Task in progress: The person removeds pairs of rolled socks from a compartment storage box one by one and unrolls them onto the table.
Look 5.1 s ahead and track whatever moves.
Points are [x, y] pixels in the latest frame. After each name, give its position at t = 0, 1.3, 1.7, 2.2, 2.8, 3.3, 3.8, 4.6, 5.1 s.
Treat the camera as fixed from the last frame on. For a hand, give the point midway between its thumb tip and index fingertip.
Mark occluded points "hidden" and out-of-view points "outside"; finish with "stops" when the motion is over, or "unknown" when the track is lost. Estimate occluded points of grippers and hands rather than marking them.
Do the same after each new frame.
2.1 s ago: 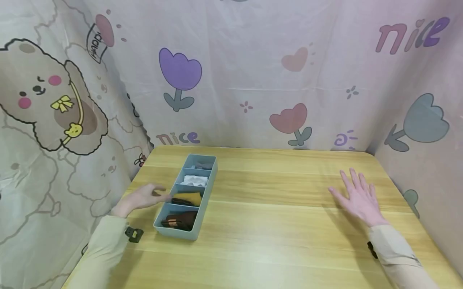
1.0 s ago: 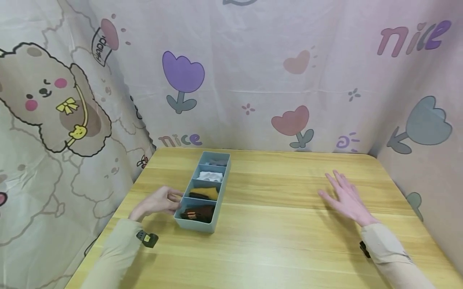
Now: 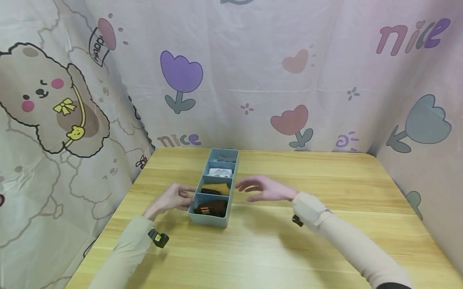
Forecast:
blue compartment storage box: [216, 186] [212, 186] [212, 187] [212, 187] [209, 188] stops
brown sock with orange trim: [211, 209] [204, 212] [203, 211] [205, 209] [223, 193] [263, 198] [269, 199] [271, 200] [272, 203]
left hand: [190, 197] [185, 198] [184, 197] [184, 198] [182, 197] [185, 188] [248, 198] [253, 198] [252, 202]
right hand: [237, 195] [196, 217] [195, 216] [194, 215] [216, 190] [256, 196] [266, 197] [275, 197] [273, 201]

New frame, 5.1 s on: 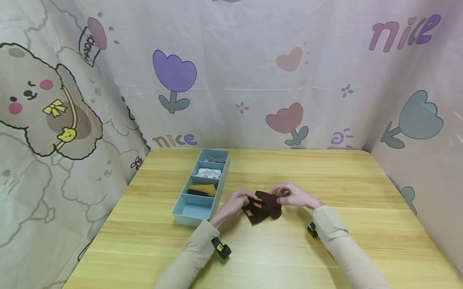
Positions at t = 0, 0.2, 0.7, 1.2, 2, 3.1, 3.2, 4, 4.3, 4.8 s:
brown sock with orange trim: [259, 211] [262, 213] [266, 212] [268, 210] [269, 207] [270, 203] stops
brown sock with orange trim: [268, 201] [267, 200] [267, 196] [267, 190] hidden hidden hidden hidden hidden hidden
left hand: [248, 201] [249, 200] [255, 212] stops
right hand: [270, 200] [271, 200] [271, 202] [271, 192] [269, 187] [267, 176] stops

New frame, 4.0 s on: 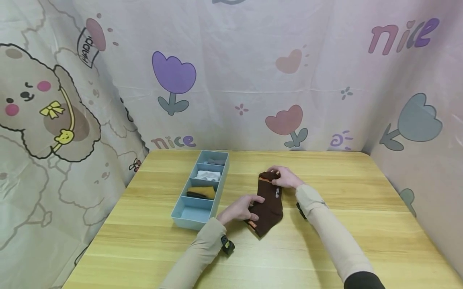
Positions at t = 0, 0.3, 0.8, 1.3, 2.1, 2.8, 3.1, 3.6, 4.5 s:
brown sock with orange trim: [270, 204] [270, 204] [271, 204] [271, 203] [263, 202] [263, 200] [260, 195] [261, 189] [262, 183]
left hand: [258, 212] [258, 213] [257, 213] [257, 213] [244, 207] [247, 207] [240, 198] [246, 187] [243, 172]
right hand: [266, 178] [266, 176] [266, 176] [268, 173] [268, 181] [276, 189] [279, 194] [281, 200] [280, 199]

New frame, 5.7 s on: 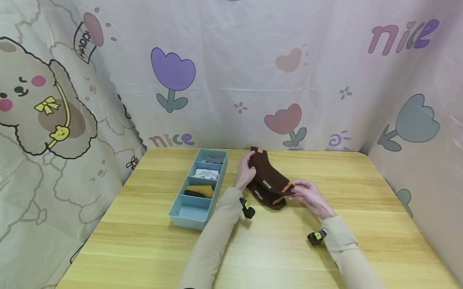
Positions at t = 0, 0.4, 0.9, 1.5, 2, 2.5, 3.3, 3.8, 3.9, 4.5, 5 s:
brown sock with orange trim: [268, 173] [278, 174] [281, 175] [282, 175] [280, 175] [281, 175] [293, 174] [296, 175] [298, 175] [305, 173] [311, 171]
brown sock with orange trim: [262, 194] [262, 194] [262, 194] [264, 190] [264, 190] [264, 190] [277, 188] [280, 188] [282, 188] [286, 184] [292, 181]
left hand: [250, 160] [258, 165] [262, 167] [262, 173] [263, 178] [265, 178] [276, 178] [283, 183] [284, 183] [293, 181] [300, 179]
right hand: [288, 189] [300, 189] [300, 188] [294, 187] [277, 195] [278, 196] [291, 200] [293, 199] [294, 199] [302, 197] [307, 196]

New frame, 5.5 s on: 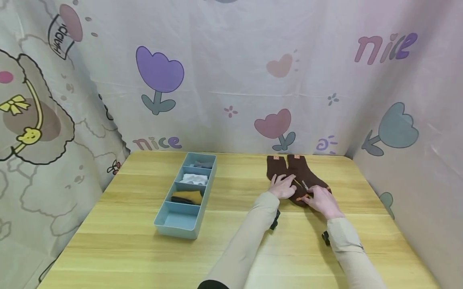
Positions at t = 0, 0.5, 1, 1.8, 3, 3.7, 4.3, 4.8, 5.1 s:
mustard yellow socks with striped cuffs: [187, 197] [187, 197] [187, 197] [187, 197] [187, 197] [186, 197] [183, 197] [178, 196] [179, 193]
left hand: [292, 182] [293, 181] [287, 173] [243, 168] [158, 202] [160, 202] [158, 202] [151, 204] [152, 203]
right hand: [301, 198] [302, 197] [300, 190] [260, 178] [179, 196] [174, 202] [172, 202] [169, 197] [171, 191]

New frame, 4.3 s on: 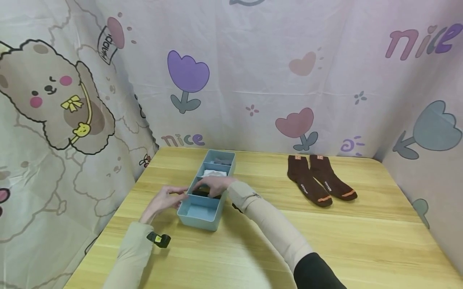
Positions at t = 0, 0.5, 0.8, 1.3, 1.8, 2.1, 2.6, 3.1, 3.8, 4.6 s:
mustard yellow socks with striped cuffs: [205, 190] [200, 190] [201, 186] [220, 189] [247, 203] [255, 206] [257, 211] [256, 217] [256, 215] [257, 212]
left hand: [183, 193] [177, 194] [177, 193] [201, 189] [234, 202] [244, 204] [253, 213] [252, 225] [254, 222] [254, 222]
right hand: [195, 194] [192, 190] [194, 184] [214, 187] [241, 202] [254, 205] [257, 206] [256, 204] [253, 199] [253, 196]

